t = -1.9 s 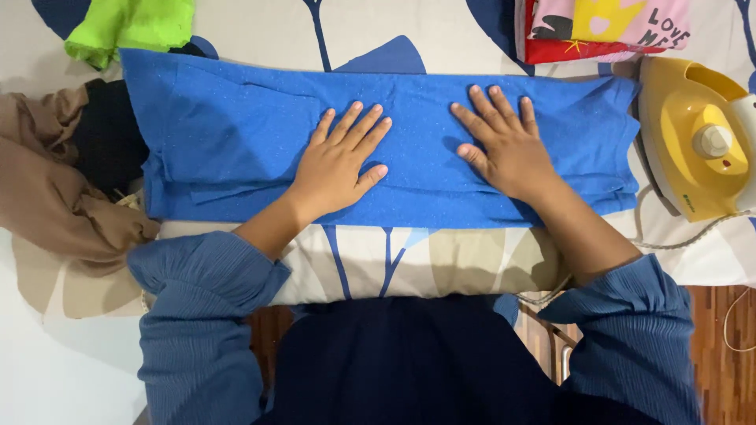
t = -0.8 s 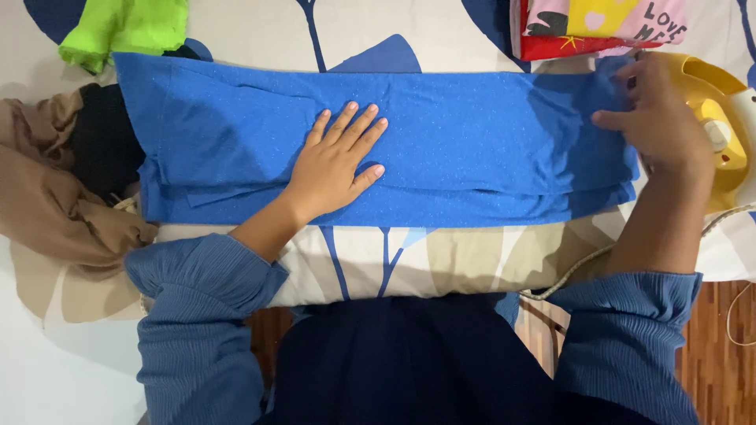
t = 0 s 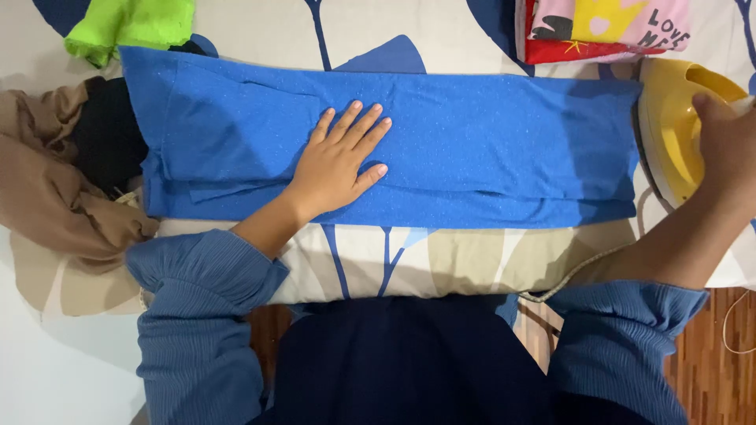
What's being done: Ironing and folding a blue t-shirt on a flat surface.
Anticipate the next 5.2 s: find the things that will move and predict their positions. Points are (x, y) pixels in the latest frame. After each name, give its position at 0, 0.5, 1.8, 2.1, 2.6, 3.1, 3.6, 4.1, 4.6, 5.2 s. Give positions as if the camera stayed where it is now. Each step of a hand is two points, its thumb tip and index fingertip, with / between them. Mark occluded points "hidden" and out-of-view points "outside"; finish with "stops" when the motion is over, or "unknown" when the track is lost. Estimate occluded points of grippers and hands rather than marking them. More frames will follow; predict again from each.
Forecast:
yellow and white clothes iron: (702, 137) (698, 142) (535, 151) (539, 147) (544, 145) (551, 139) (561, 123) (552, 143) stops
right hand: (702, 110)/(722, 109) (692, 113)/(724, 112) (498, 151)/(542, 116) (501, 141)/(551, 113) (511, 147)/(556, 112) (519, 130)/(565, 96) (533, 109)/(585, 88) (525, 149)/(566, 110) (524, 154)/(563, 113) (521, 155)/(558, 115)

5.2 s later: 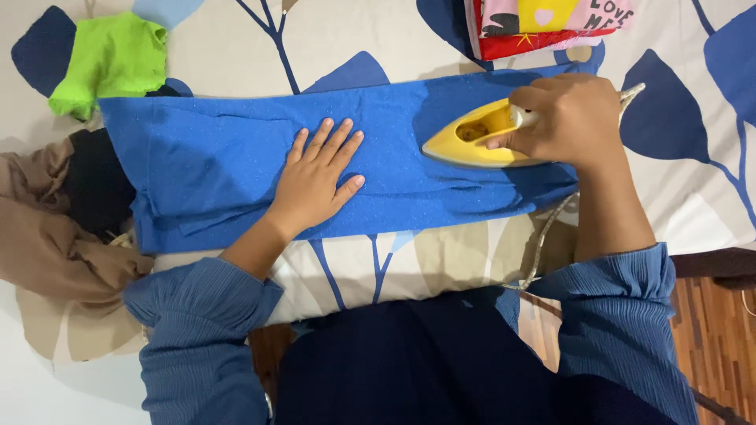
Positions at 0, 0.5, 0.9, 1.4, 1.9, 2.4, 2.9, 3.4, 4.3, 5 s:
yellow and white clothes iron: (509, 132) (504, 127) (487, 136) (385, 140) (377, 135) (422, 162) (415, 152) (415, 146) (417, 138) (414, 144)
left hand: (361, 180)/(359, 136) (360, 179)/(357, 134) (350, 169)/(346, 127) (281, 137)/(263, 99) stops
right hand: (485, 145)/(515, 102) (481, 142)/(515, 99) (467, 159)/(489, 110) (352, 154)/(373, 107) (346, 159)/(362, 112) (400, 195)/(413, 152) (386, 174)/(408, 131) (387, 168)/(408, 126) (380, 150)/(412, 109) (381, 155)/(407, 111)

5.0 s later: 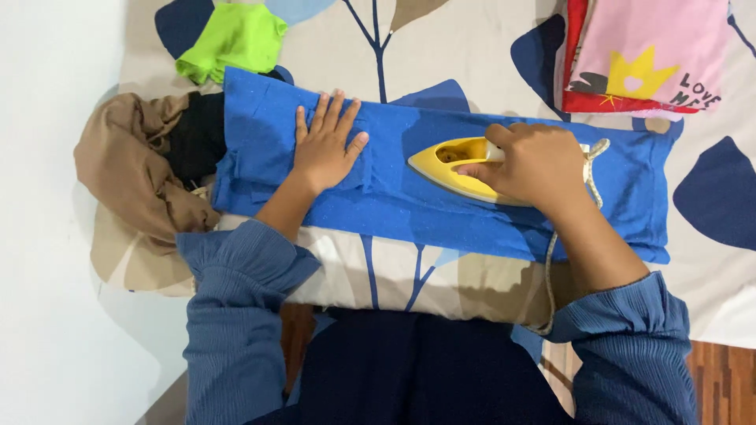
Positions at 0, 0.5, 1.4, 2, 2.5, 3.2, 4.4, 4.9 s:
yellow and white clothes iron: (491, 170) (491, 169) (491, 169) (491, 169) (492, 166) (456, 165) (483, 174) (484, 175)
right hand: (458, 173)/(493, 139) (463, 183)/(488, 147) (463, 183)/(491, 148) (462, 183)/(491, 147) (461, 177)/(487, 139) (419, 163)/(447, 132) (447, 171)/(482, 143) (448, 182)/(478, 147)

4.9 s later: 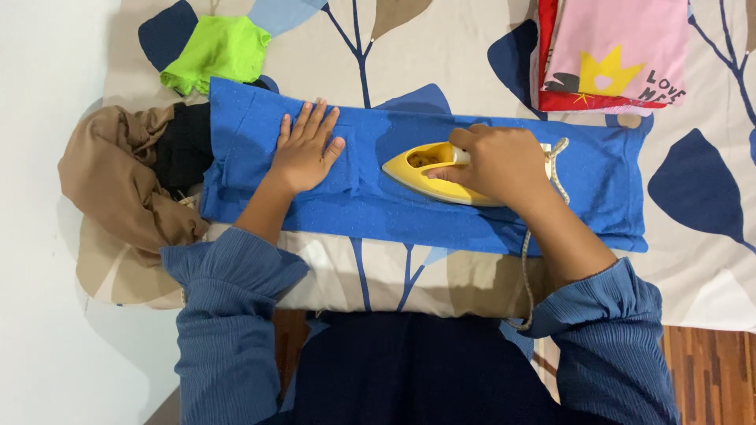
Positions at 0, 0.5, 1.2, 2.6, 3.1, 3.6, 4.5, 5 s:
blue t-shirt: (419, 178) (419, 178) (419, 178) (419, 178) (419, 178) (412, 182) (419, 173) (503, 189)
yellow and white clothes iron: (463, 174) (463, 172) (463, 172) (684, 191) (701, 189) (722, 187) stops
left hand: (341, 140)/(334, 109) (341, 139)/(334, 109) (341, 141)/(333, 110) (398, 181)/(393, 136) (379, 165)/(378, 125) (248, 146)/(205, 153) (319, 143)/(322, 96) (465, 183)/(475, 146)
right hand: (429, 181)/(457, 147) (428, 181)/(456, 147) (431, 189)/(455, 154) (679, 169)/(736, 156) unknown

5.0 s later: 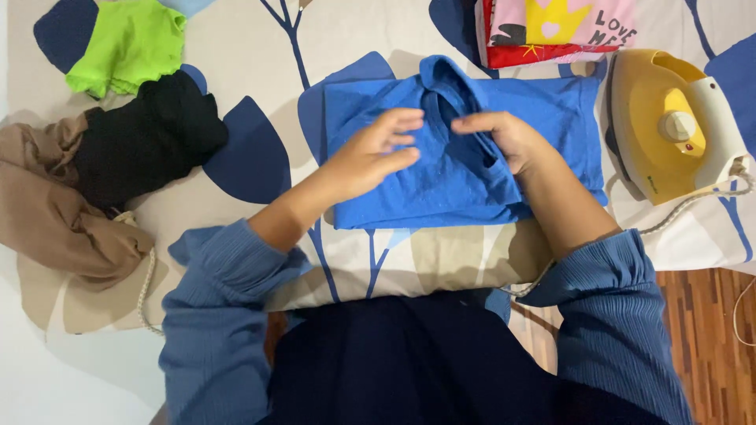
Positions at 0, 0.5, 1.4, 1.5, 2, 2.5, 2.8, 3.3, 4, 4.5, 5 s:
left hand: (417, 156)/(423, 114) (378, 184)/(379, 164) (364, 157)/(363, 140) (365, 156)/(367, 125) (344, 117)/(344, 95) (343, 89)/(340, 88) (337, 83)/(335, 83) (393, 128)/(389, 89) (395, 143)/(376, 93) (395, 142)/(376, 92) (385, 147)/(361, 97)
right hand: (464, 120)/(454, 128) (515, 126)/(535, 135) (466, 116)/(480, 96) (477, 107)/(482, 89) (529, 74)/(533, 70) (496, 87)/(506, 77) (502, 83)/(510, 76) (438, 129)/(446, 84) (421, 141)/(437, 92) (419, 142)/(437, 92) (431, 151)/(457, 100)

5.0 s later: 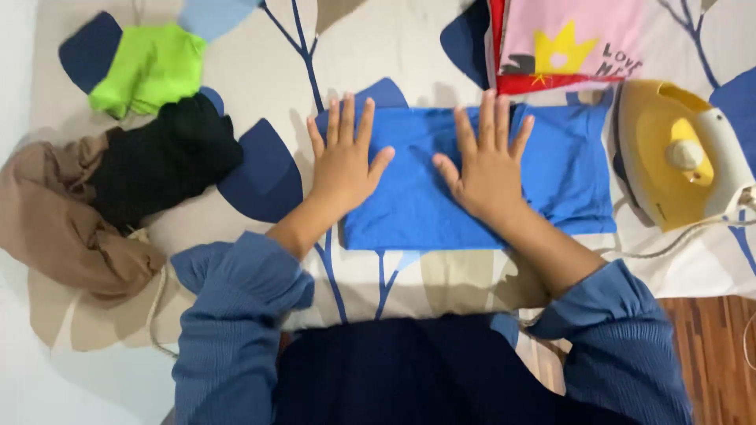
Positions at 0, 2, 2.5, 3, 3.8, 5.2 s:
yellow and white clothes iron: (679, 155) hidden (368, 163) (361, 149) (394, 172) (408, 153)
left hand: (390, 150)/(366, 99) (330, 91)/(331, 87) (328, 84)/(328, 81) (321, 77)/(322, 69) (342, 93)/(337, 90) (332, 91)/(327, 90)

